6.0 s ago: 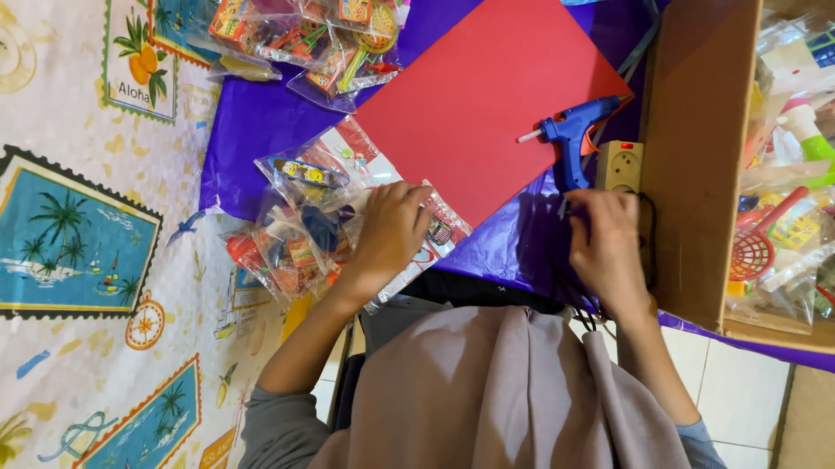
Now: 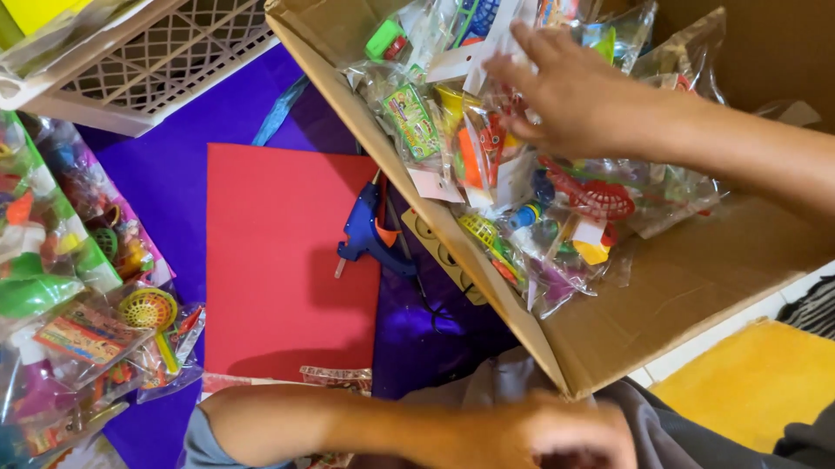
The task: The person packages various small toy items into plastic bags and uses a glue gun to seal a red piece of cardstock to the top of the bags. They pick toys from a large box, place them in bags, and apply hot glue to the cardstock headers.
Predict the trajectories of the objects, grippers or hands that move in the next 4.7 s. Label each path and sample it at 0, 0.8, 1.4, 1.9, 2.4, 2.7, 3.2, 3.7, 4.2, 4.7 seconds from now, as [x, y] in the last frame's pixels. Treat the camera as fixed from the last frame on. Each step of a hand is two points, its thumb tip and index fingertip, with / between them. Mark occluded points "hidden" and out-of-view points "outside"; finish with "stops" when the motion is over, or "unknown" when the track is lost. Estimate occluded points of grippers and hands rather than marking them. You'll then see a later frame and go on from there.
bag with blue toy racket: [480, 16] [530, 48] [512, 138] [532, 142] [557, 165] stops
bag with red toy racket: [598, 198] [598, 198] [598, 198] [598, 198] [598, 198] [588, 252] [606, 169] [601, 123] [561, 94] [561, 94]
left hand: outside [567, 331]/[545, 309] [561, 331]/[546, 310] [557, 333]/[542, 310] [555, 337]/[546, 306] [555, 335]/[546, 307] [558, 345]/[550, 307] [565, 344]/[551, 312] [568, 332]/[546, 280] [553, 298]/[502, 236]
right hand: [507, 130]/[484, 63] [512, 142]/[475, 104] [498, 95]/[477, 82] [458, 108]/[473, 74] [525, 162]/[527, 108] [622, 301]/[625, 305] [612, 139]/[569, 121] [571, 207]/[536, 157] [606, 184]/[575, 184] [554, 194]/[523, 176]

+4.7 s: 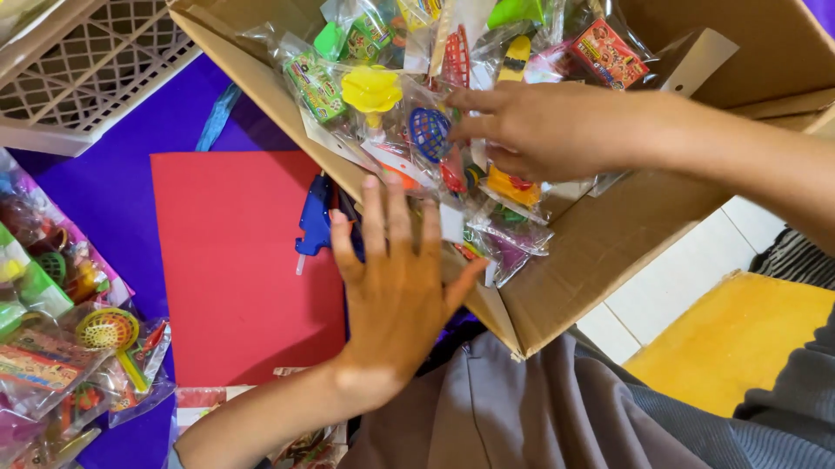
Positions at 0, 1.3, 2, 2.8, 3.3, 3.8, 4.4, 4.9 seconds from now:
clear bag with small green and yellow toys: hidden hidden hidden [523, 209] [523, 209] [543, 195] [507, 159] [390, 345]
left hand: [487, 256]/[428, 201] [516, 307]/[463, 216] [426, 240]/[426, 185] [425, 239]/[425, 184] [428, 240]/[427, 185] [426, 240]/[426, 185] [435, 240]/[426, 194] [420, 268]/[365, 188]
right hand: [479, 158]/[451, 145] [471, 209]/[458, 193] [504, 240]/[455, 221] [500, 204]/[457, 195] [509, 144]/[476, 129] [572, 168]/[559, 175] [545, 142]/[541, 131] [483, 194]/[470, 198]

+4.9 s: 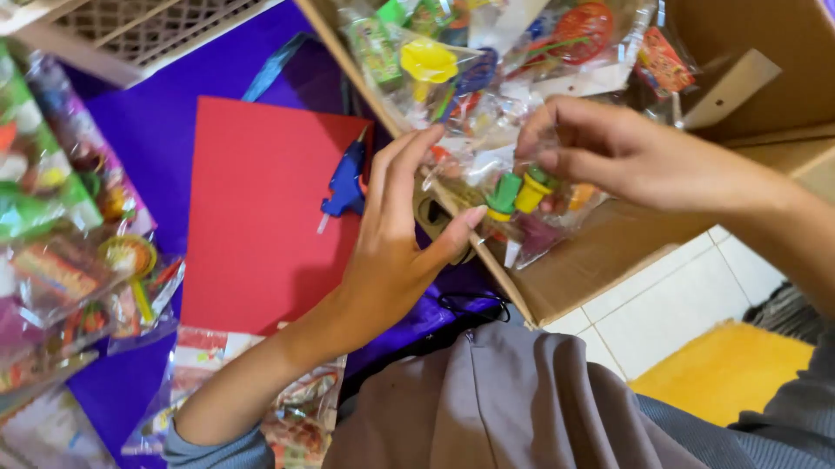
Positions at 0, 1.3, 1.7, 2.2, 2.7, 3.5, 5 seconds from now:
blue hot glue gun: [346, 185] [346, 185] [346, 185] [346, 185] [346, 185] [346, 185] [293, 276]
clear bag with small green and yellow toys: [518, 191] outside outside outside outside outside outside
left hand: [474, 213]/[436, 130] [117, 435]/[115, 397] outside/[89, 436] [225, 435]/[211, 401] [256, 388]/[227, 383] [240, 400]/[217, 384] [213, 386]/[196, 372]
right hand: [539, 158]/[523, 163] [506, 453]/[516, 448] outside [280, 377]/[270, 358] [284, 385]/[270, 359] [275, 387]/[267, 368] [280, 322]/[279, 311]

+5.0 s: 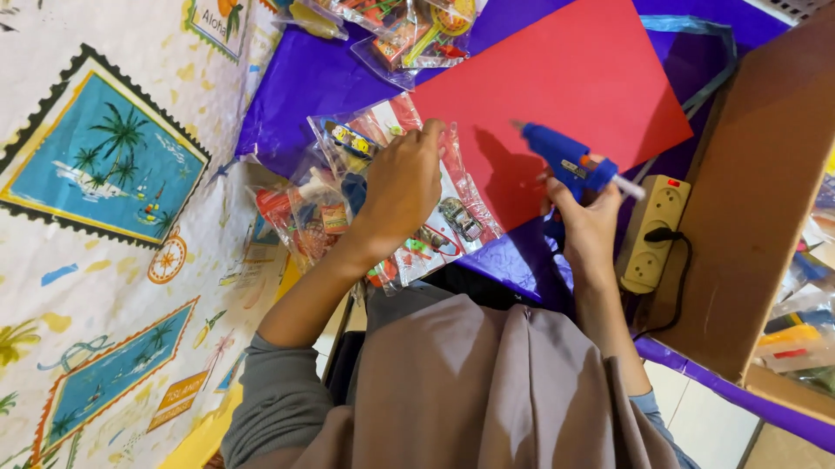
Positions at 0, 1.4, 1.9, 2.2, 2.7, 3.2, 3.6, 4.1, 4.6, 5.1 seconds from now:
blue hot glue gun: [569, 159] [514, 168] [514, 168] [517, 176] [504, 172] [489, 164] [481, 157] [495, 141] [492, 158] [491, 162]
clear bag with small green and yellow toys: [441, 154] [439, 153] [442, 161] [438, 162] [439, 189] [445, 204] [447, 202] [447, 207] [402, 213] [422, 202]
left hand: [435, 157]/[441, 134] [434, 156]/[437, 138] [431, 163]/[435, 137] [428, 161]/[437, 135] [433, 163]/[435, 155] [444, 195]/[448, 181] [448, 197]/[446, 186] [450, 207]/[447, 203] [457, 201]/[451, 198] [471, 207]/[458, 192]
right hand: [547, 175]/[561, 168] [511, 221]/[492, 168] [525, 213]/[554, 165] [520, 207]/[533, 177] [491, 192]/[502, 201] [483, 183]/[494, 177] [479, 179]/[490, 172] [495, 196]/[484, 167] [489, 178]/[488, 176] [498, 178]/[495, 174]

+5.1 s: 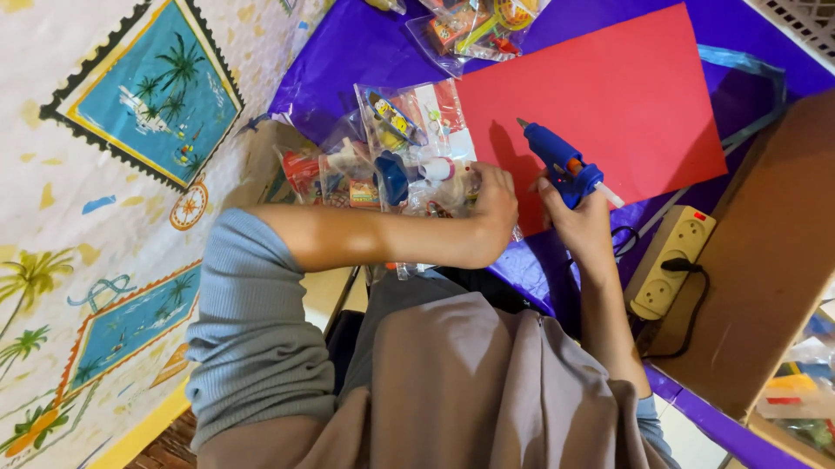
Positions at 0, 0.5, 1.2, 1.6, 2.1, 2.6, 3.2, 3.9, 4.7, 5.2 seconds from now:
blue hot glue gun: [561, 163] [558, 176] [542, 171] [536, 159] [529, 159] [528, 159] [528, 159] [531, 161] [568, 171] [577, 176]
clear bag with small green and yellow toys: [454, 193] [449, 198] [459, 182] [457, 180] [455, 179] [455, 179] [455, 179] [457, 181] [477, 164] [475, 153]
left hand: [503, 207]/[492, 189] [498, 206]/[489, 192] [469, 187]/[476, 171] [468, 182]/[474, 165] [463, 175]/[474, 162] [464, 177]/[473, 165] [466, 177]/[473, 163] [468, 182]/[473, 163] [473, 168]/[484, 145] [468, 168]/[483, 143]
right hand: [542, 182]/[540, 177] [534, 189]/[537, 189] [525, 190]/[537, 196] [519, 184]/[531, 186] [516, 185]/[526, 176] [516, 183]/[525, 175] [516, 187]/[524, 175] [518, 188]/[527, 179] [541, 199]/[550, 195] [544, 203]/[552, 212]

